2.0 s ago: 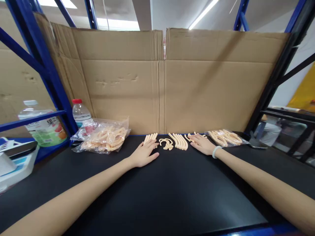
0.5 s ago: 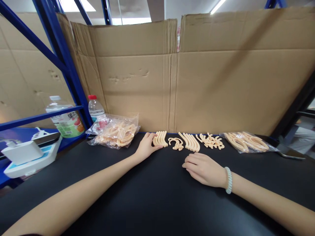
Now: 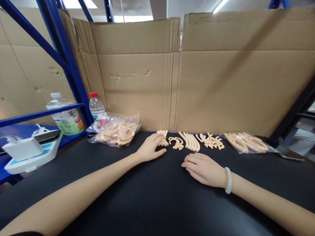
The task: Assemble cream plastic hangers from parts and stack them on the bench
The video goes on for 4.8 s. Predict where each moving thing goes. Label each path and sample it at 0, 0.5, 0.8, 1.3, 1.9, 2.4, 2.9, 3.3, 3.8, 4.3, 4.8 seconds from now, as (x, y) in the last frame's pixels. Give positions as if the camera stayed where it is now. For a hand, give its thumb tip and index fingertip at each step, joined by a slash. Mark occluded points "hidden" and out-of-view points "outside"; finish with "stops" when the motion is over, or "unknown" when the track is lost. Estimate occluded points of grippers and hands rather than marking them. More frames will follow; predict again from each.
cream plastic hanger hook: hidden hidden hidden hidden hidden hidden hidden (174, 140) (174, 141) (176, 140) (188, 154)
left hand: (165, 150)/(166, 139) (167, 151)/(167, 138) (155, 148)/(160, 140) (153, 148)/(158, 140) (151, 148)/(159, 140) (150, 148)/(159, 141) (151, 147)/(158, 142) (151, 147)/(157, 142) (152, 147)/(157, 145) (156, 147)/(157, 148) (161, 149)/(164, 149)
right hand: (188, 168)/(183, 168) (189, 168)/(184, 168) (189, 167)/(183, 168) (189, 168)/(183, 168) (189, 167)/(183, 168) (189, 167)/(183, 168) (189, 167)/(184, 167) (189, 164)/(184, 164) (180, 147)/(178, 144) (181, 142)/(180, 143) (186, 157)/(185, 156)

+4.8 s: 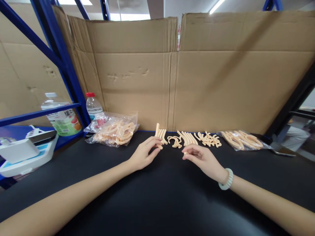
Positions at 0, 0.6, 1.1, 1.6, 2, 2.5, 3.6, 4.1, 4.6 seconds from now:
cream plastic hanger arm: (157, 134) (169, 145) (161, 150) (164, 159) (165, 160) (165, 159) (161, 151) (159, 148) (160, 148)
cream plastic hanger hook: (186, 151) (180, 149) (189, 151) (187, 148) (186, 148) (187, 148) (179, 146) (179, 144) (179, 144)
left hand: (160, 148)/(163, 148) (170, 155)/(166, 140) (173, 158)/(168, 154) (175, 164)/(171, 164) (176, 165)/(173, 167) (177, 167)/(173, 169) (178, 162)/(172, 160) stops
right hand: (185, 155)/(183, 153) (184, 152)/(179, 155) (183, 157)/(184, 158) (182, 158)/(183, 163) (182, 159)/(183, 163) (180, 161)/(184, 164) (187, 143)/(186, 141) (185, 143)/(184, 146) (187, 144)/(184, 146)

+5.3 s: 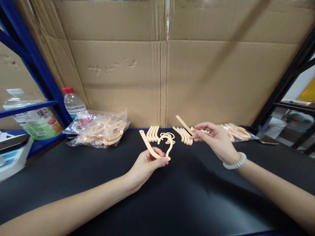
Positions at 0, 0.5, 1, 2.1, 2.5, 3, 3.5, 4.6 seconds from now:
cream plastic hanger arm: (150, 148) (151, 149) (151, 149) (153, 150) (155, 153) (158, 156) (158, 153) (160, 161)
cream plastic hanger hook: (171, 142) (172, 142) (172, 143) (169, 145) (167, 154) (170, 156) (174, 149) (176, 143)
cream plastic hanger arm: (186, 126) (181, 152) (181, 156) (190, 139) (184, 146) (185, 152) (184, 152) (188, 156)
left hand: (169, 159)/(163, 158) (170, 159)/(167, 153) (169, 160)/(166, 155) (171, 163)/(169, 160) (174, 167)/(172, 164) (175, 170)/(174, 169) (175, 169)/(173, 166) (149, 161)/(151, 157)
right hand: (195, 131)/(194, 129) (185, 152)/(185, 150) (186, 155)/(184, 144) (188, 150)/(189, 151) (177, 161)/(176, 157) (176, 166)/(176, 163) (175, 167)/(175, 164) (193, 157)/(193, 155)

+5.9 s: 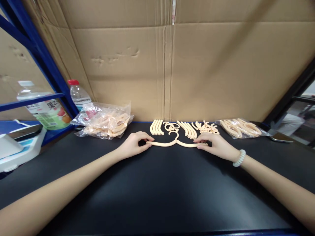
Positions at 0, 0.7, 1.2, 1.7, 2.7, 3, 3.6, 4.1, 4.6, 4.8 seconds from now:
left hand: (151, 144)/(154, 142) (149, 143)/(149, 143) (149, 144)/(149, 143) (148, 144)/(148, 144) (148, 145)/(148, 144) (148, 145)/(147, 144) (148, 145)/(147, 144) (148, 145)/(148, 143) (148, 141)/(148, 141) (145, 137)/(147, 138)
right hand: (197, 145)/(194, 144) (202, 145)/(202, 146) (203, 146)/(201, 145) (201, 145)/(201, 146) (199, 145)/(201, 146) (200, 146)/(201, 146) (204, 146)/(201, 145) (203, 146)/(201, 146) (203, 140)/(201, 142) (202, 132)/(199, 134)

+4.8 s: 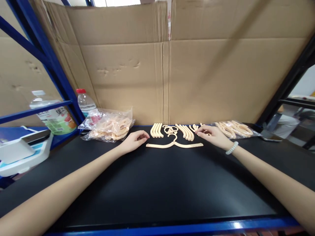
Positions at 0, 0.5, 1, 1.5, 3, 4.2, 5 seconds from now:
cream plastic hanger arm: (152, 130) (152, 130) (151, 132) (150, 132) (164, 144) (164, 145) (164, 148)
cream plastic hanger hook: (168, 128) (168, 129) (167, 129) (180, 123) (181, 136) (181, 136) (183, 138)
left hand: (147, 138)/(149, 139) (153, 136)/(155, 131) (153, 137)/(154, 136) (152, 136)/(154, 138) (167, 147)/(164, 144) (168, 148)/(167, 146) (171, 151)/(169, 150)
right hand: (198, 133)/(196, 135) (171, 132)/(173, 130) (168, 131)/(170, 131) (184, 115)/(184, 116) (179, 145)/(177, 149) (179, 145)/(179, 149) (178, 147)/(182, 151)

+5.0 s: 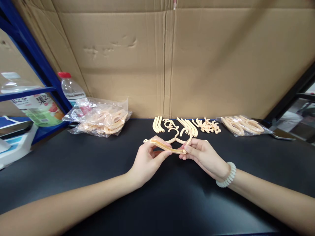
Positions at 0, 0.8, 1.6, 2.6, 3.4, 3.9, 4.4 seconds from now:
cream plastic hanger arm: (165, 147) (162, 143) (155, 137) (155, 137) (157, 142) stops
cream plastic hanger hook: (190, 136) (191, 134) (177, 132) (177, 132) (175, 137) (171, 148) (171, 146)
cream plastic hanger arm: (184, 124) (184, 124) (184, 124) (189, 126) (188, 134) (188, 135) (189, 137)
left hand: (173, 151)/(171, 150) (167, 142)/(161, 137) (177, 146)/(173, 145) (177, 149)/(172, 146) (177, 155)/(174, 152) (178, 158)/(174, 157) (178, 159)/(176, 158)
right hand: (182, 146)/(185, 151) (181, 146)/(182, 147) (187, 132)/(184, 130) (203, 120)/(198, 123) (183, 148)/(179, 142) (181, 151)/(177, 143) (181, 152)/(177, 144)

